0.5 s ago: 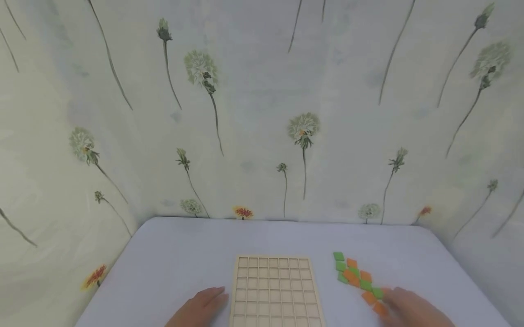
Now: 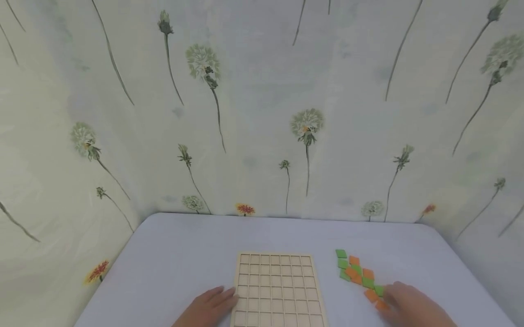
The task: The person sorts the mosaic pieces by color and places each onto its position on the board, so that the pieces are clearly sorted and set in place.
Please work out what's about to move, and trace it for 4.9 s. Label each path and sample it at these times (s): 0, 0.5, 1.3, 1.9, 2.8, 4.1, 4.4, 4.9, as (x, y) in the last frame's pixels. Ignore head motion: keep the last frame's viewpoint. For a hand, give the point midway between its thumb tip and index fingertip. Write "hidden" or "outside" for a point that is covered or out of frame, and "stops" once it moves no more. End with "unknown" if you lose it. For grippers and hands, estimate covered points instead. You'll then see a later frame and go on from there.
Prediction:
orange square mosaic tile: (382, 306) (382, 305) (384, 307) (385, 309) (363, 282) (274, 253) (266, 261) (265, 266)
right hand: (384, 303) (386, 303) (388, 304) (388, 305) (371, 275) (285, 246) (278, 252) (276, 258)

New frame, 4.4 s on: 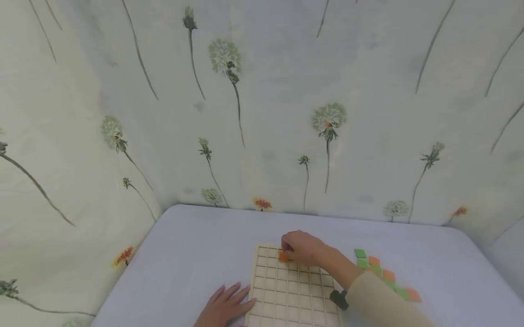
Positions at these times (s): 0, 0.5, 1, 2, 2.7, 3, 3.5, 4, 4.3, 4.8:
right hand: (295, 249) (293, 254) (298, 248) (353, 240) (378, 250) (378, 253) stops

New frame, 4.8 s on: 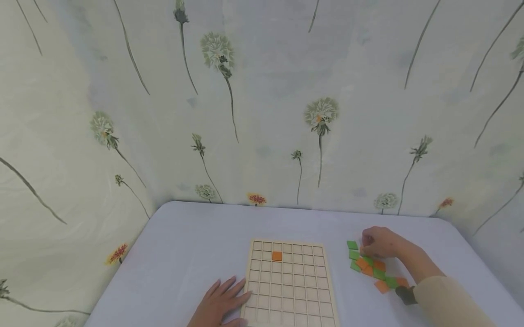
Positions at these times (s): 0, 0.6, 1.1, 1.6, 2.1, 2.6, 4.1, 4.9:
orange square mosaic tile: (366, 253) (364, 251) (362, 246) (352, 234) (328, 229) (307, 235) (287, 254) (287, 256)
right hand: (369, 246) (370, 244) (370, 239) (359, 229) (336, 224) (316, 230) (297, 245) (301, 239)

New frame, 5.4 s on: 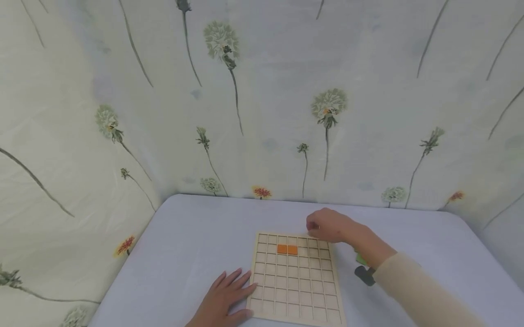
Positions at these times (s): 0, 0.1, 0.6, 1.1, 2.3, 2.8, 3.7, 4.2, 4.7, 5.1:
orange square mosaic tile: (368, 258) (368, 258) (368, 258) (368, 258) (368, 258) (366, 255) (367, 255) (367, 253) (359, 248) (337, 241)
right hand: (318, 232) (323, 231) (340, 234) (356, 243) (372, 254) (373, 255) (375, 256) (374, 253) (367, 245) (346, 237)

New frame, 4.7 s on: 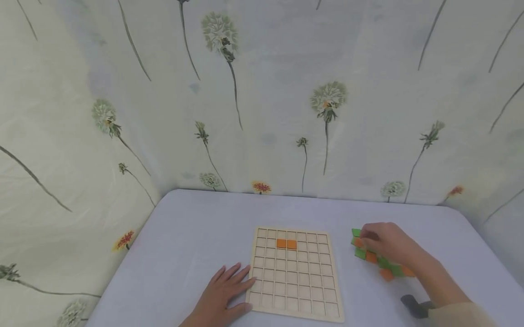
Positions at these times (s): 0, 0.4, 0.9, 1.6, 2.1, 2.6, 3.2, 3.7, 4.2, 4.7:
orange square mosaic tile: (359, 243) (337, 236) (317, 232) (310, 231) (307, 234) (305, 240) (304, 242) stops
right hand: (366, 240) (345, 232) (325, 228) (318, 227) (317, 230) (315, 235) (313, 236) stops

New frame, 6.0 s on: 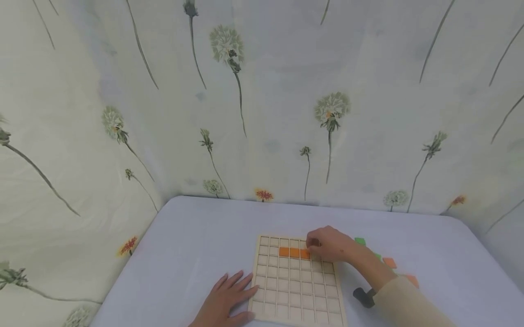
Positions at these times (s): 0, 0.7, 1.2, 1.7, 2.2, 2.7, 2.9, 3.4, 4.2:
right hand: (317, 247) (329, 246) (339, 247) (352, 250) (366, 252) (374, 256) (374, 259) stops

